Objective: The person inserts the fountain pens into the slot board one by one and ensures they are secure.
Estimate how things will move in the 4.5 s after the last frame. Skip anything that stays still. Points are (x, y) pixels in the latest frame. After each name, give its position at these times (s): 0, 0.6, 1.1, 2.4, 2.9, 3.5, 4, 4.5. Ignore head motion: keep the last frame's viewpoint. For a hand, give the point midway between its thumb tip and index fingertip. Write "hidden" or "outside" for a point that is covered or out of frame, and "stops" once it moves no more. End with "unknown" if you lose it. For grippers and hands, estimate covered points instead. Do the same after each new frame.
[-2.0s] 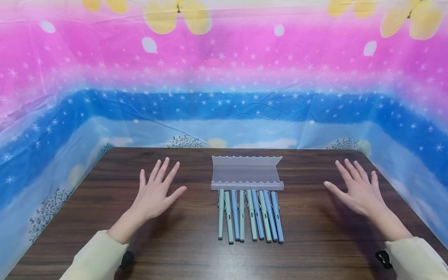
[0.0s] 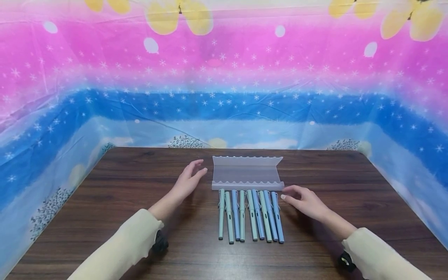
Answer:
blue fountain pen: (278, 217) (278, 217) (279, 217) (288, 219) (291, 216) (290, 199) (292, 179) (288, 165)
left hand: (202, 164) (204, 159) (210, 154) stops
right hand: (275, 191) (270, 192) (268, 194) (266, 197) (269, 191) (275, 173) (280, 155) (278, 144)

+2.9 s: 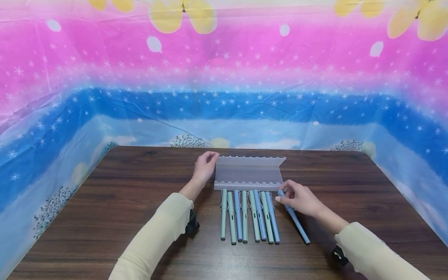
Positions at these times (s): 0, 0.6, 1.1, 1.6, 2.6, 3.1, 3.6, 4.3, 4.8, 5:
blue fountain pen: (294, 217) (294, 200) (295, 179) (291, 166) (284, 161) stops
right hand: (272, 192) (279, 174) (284, 155) (282, 144) (277, 143) stops

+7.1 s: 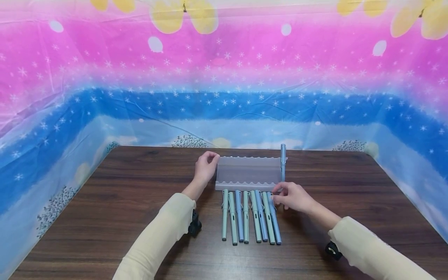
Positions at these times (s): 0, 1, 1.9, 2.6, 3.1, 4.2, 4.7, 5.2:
blue fountain pen: (274, 218) (279, 220) (286, 221) (285, 211) (282, 196) (281, 166) (281, 160) (278, 164)
right hand: (266, 193) (266, 196) (266, 198) (267, 183) (269, 170) (273, 144) (275, 139) (271, 146)

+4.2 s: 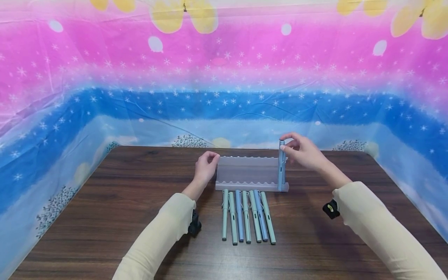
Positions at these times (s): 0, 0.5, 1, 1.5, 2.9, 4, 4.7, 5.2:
right hand: (273, 144) (275, 139) (271, 146) (269, 149) (270, 149) (271, 147) (267, 164) (265, 177)

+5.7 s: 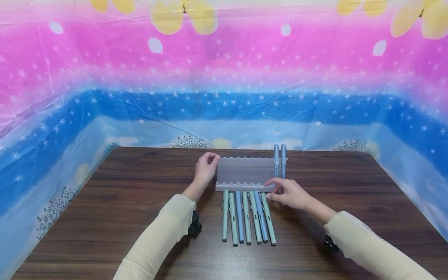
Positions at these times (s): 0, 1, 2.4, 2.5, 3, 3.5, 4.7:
mint green fountain pen: (269, 219) (270, 220) (279, 220) (278, 220) (276, 215) (277, 206) (279, 186)
right hand: (260, 188) (255, 195) (260, 195) (260, 194) (260, 188) (263, 179) (267, 162)

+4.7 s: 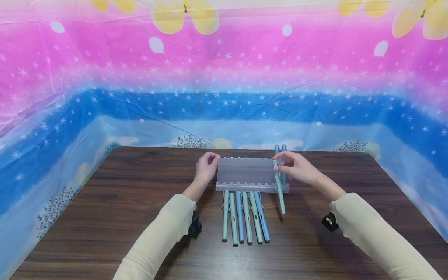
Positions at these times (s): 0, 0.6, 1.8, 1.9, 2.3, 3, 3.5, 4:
mint green fountain pen: (279, 187) (279, 178) (273, 162) (273, 163) stops
right hand: (268, 162) (269, 154) (267, 145) (267, 147) (266, 148) (263, 150) stops

